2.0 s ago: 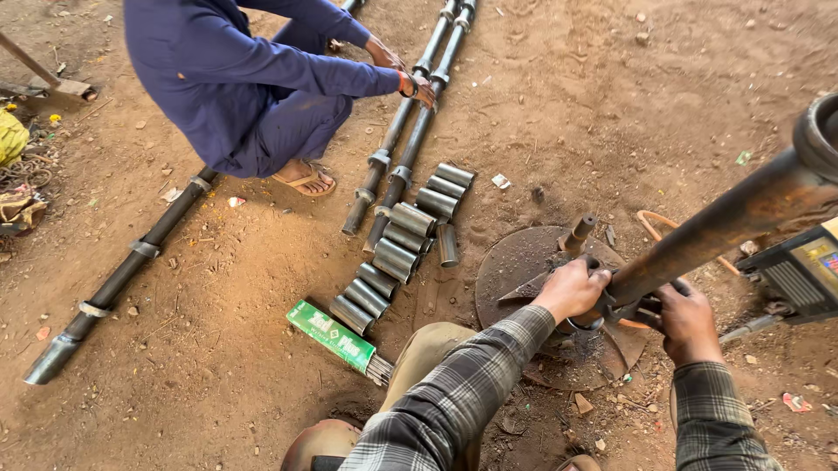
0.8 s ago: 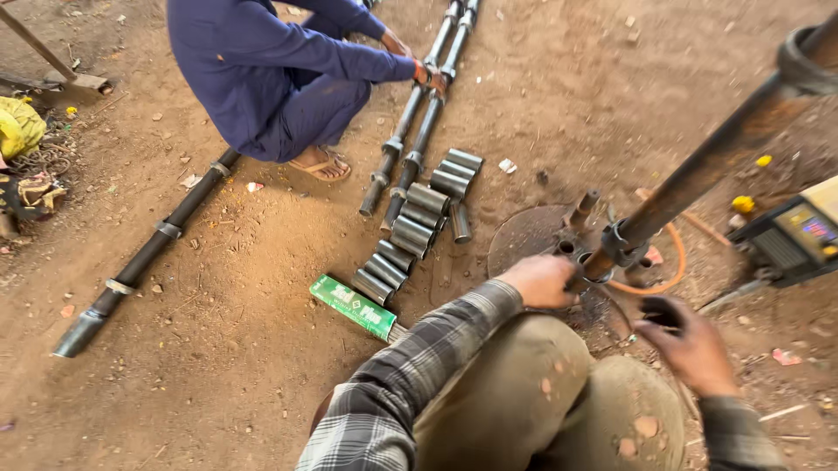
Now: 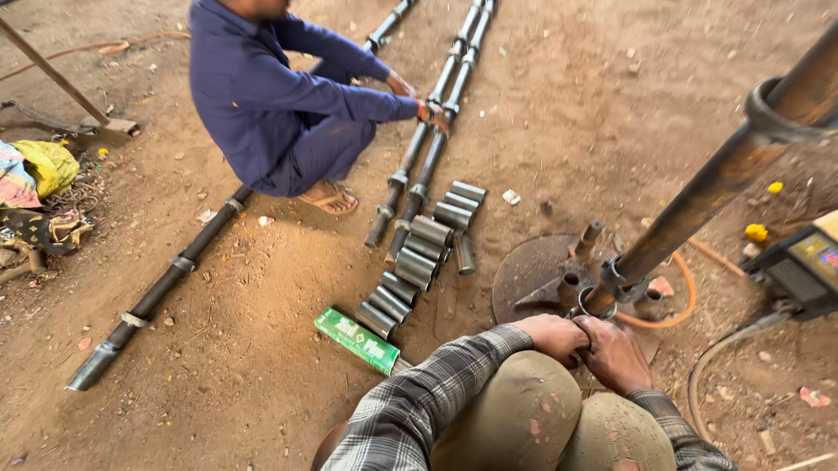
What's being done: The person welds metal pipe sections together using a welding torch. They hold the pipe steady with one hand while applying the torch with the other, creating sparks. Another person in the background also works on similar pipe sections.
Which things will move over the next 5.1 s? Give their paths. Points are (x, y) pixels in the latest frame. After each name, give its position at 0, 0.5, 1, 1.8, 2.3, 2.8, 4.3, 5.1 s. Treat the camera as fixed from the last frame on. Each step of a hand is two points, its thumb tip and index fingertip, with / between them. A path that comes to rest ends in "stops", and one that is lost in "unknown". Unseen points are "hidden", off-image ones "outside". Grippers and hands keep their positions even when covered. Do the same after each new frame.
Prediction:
metal collar ring: (618, 281) (618, 281) (618, 281) (618, 281) (618, 281) (623, 292) (628, 292) (634, 286)
left hand: (571, 368)/(581, 354) (585, 346)/(585, 346) (564, 360)/(567, 359) (486, 313)/(477, 284) (604, 253)/(594, 218) (611, 321)/(607, 283) (628, 307)/(610, 280) (635, 299)/(619, 271)
right hand: (584, 340)/(577, 318) (595, 341)/(595, 324) (577, 348)/(571, 331) (693, 430)/(697, 416) (745, 292)/(746, 279) (647, 339)/(657, 306) (616, 325)/(645, 291) (628, 317)/(652, 286)

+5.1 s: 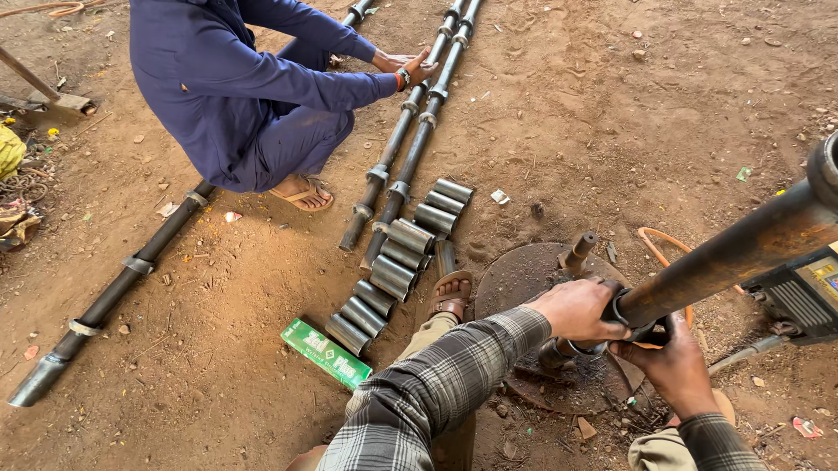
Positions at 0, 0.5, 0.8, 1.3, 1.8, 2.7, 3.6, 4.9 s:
left hand: (625, 336)/(609, 299) (630, 333)/(610, 296) (625, 332)/(608, 294) (633, 330)/(624, 286) (642, 336)/(617, 293) (650, 341)/(620, 311) (647, 332)/(622, 302) (648, 338)/(629, 298)
right hand: (616, 348)/(645, 314) (625, 346)/(644, 308) (623, 342)/(645, 304) (632, 340)/(648, 306) (633, 341)/(646, 306) (618, 351)/(641, 315) (636, 336)/(650, 308) (640, 332)/(650, 304)

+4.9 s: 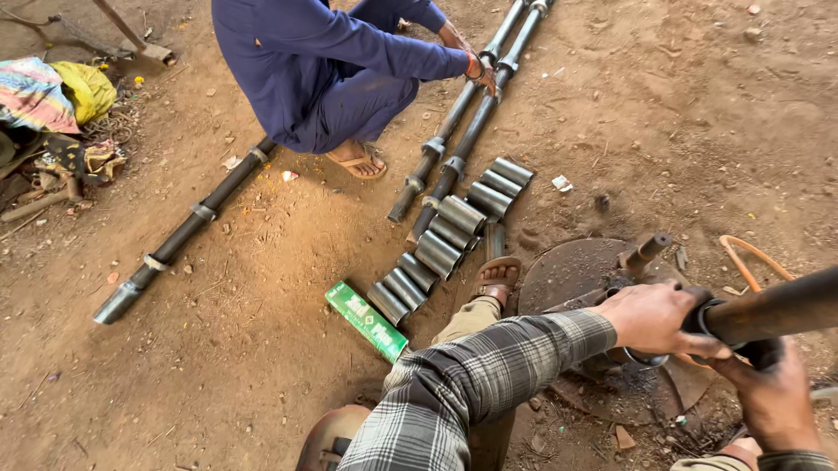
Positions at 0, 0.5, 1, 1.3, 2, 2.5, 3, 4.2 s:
metal collar ring: (708, 324) (698, 323) (697, 322) (701, 322) (694, 318) (683, 323) (702, 312) (694, 331)
left hand: (724, 360)/(703, 311) (717, 356)/(686, 312) (714, 354)/(687, 306) (713, 352)/(683, 307) (697, 333)/(674, 278) (636, 333)/(611, 270) (735, 341)/(720, 272) (704, 353)/(670, 319)
right hand: (710, 351)/(727, 322) (702, 350)/(722, 325) (703, 346)/(726, 322) (703, 351)/(724, 323) (737, 379)/(784, 355) (810, 426)/(817, 401) (837, 369)/outside (703, 360)/(724, 324)

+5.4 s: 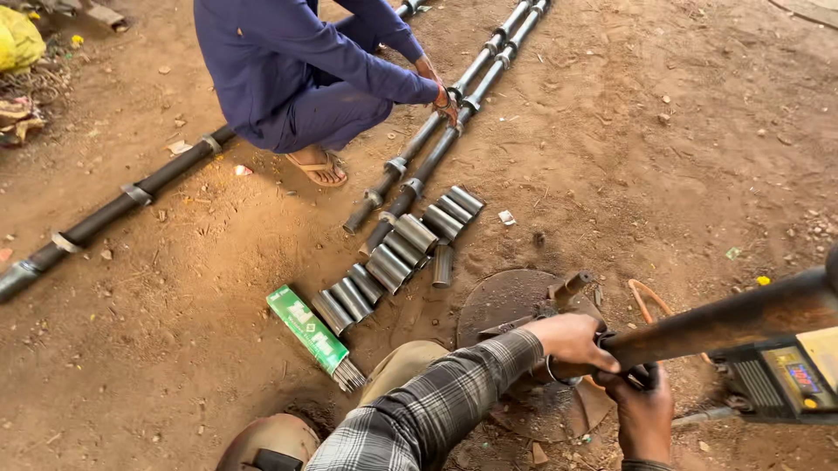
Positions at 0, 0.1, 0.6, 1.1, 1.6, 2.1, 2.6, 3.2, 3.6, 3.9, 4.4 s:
metal collar ring: (608, 356) (604, 355) (595, 354) (600, 361) (608, 361) (597, 356) (598, 358) (599, 358) (578, 350) (581, 354) (602, 363)
left hand: (614, 370)/(590, 342) (611, 345)/(591, 299) (589, 258)/(544, 200) (608, 333)/(584, 340) (618, 329)/(603, 335) (608, 326)/(600, 329) (609, 327)/(600, 332) (611, 328)/(601, 332) (593, 323)/(587, 327) (599, 326)/(592, 325) (613, 331)/(603, 333)
right hand: (604, 373)/(624, 353) (601, 375)/(624, 353) (595, 378)/(624, 357) (627, 377)/(629, 354) (638, 380)/(643, 359) (627, 370)/(630, 354) (636, 377)/(636, 360) (639, 368)/(637, 353) (616, 359)/(615, 344) (624, 361)/(622, 348) (650, 368)/(644, 355)

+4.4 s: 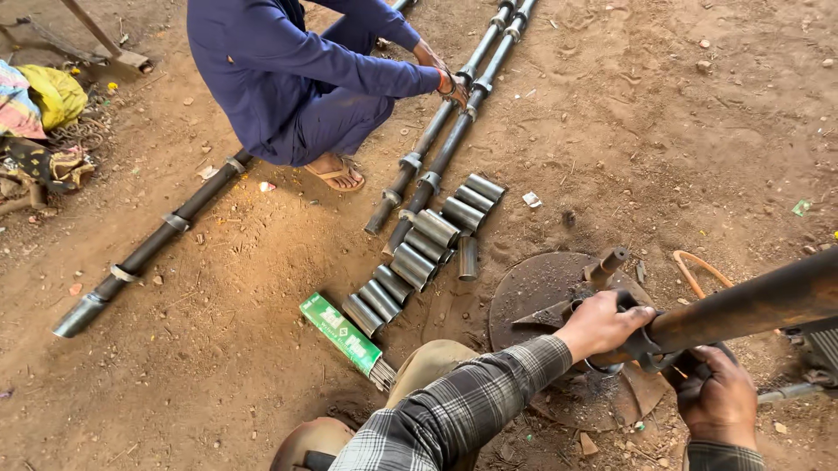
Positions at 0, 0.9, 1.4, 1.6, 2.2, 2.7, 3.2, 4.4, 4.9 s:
right hand: (701, 345)/(692, 332) (698, 343)/(692, 328) (696, 344)/(694, 328) (699, 344)/(695, 330) (698, 344)/(694, 329) (696, 342)/(693, 330) (695, 341)/(692, 330) (683, 345)/(676, 334) (689, 338)/(682, 325)

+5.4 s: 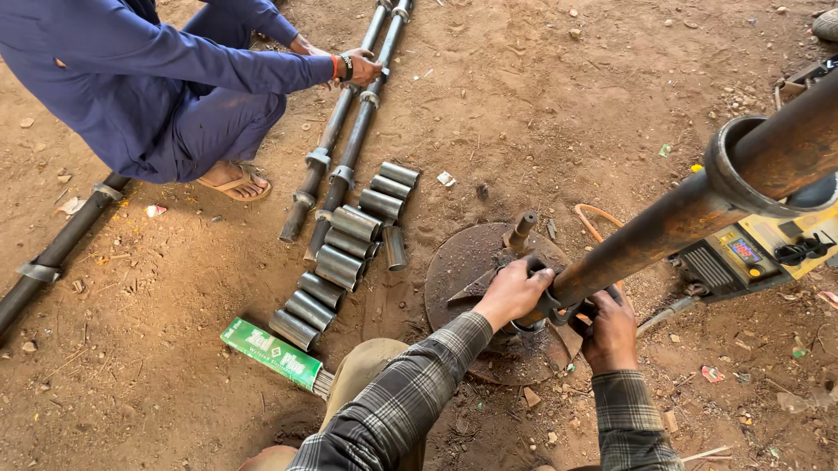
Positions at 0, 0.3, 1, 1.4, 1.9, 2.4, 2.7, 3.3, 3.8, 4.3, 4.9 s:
left hand: (548, 270)/(544, 273) (552, 271)/(543, 272) (551, 274)/(539, 280) (553, 299)/(542, 276) (553, 298)/(540, 286) (553, 300)/(540, 289) (554, 298)/(540, 288) (554, 298)/(541, 284) (547, 288)/(536, 289) (550, 281)/(545, 281) (540, 289)/(537, 273)
right hand: (592, 286)/(591, 273) (590, 289)/(587, 280) (592, 292)/(586, 279) (581, 315)/(582, 296) (558, 313)/(570, 296) (557, 314)/(569, 296) (559, 313)/(572, 294) (556, 314)/(568, 299) (587, 301)/(580, 294) (592, 296)/(584, 287) (588, 291)/(580, 284)

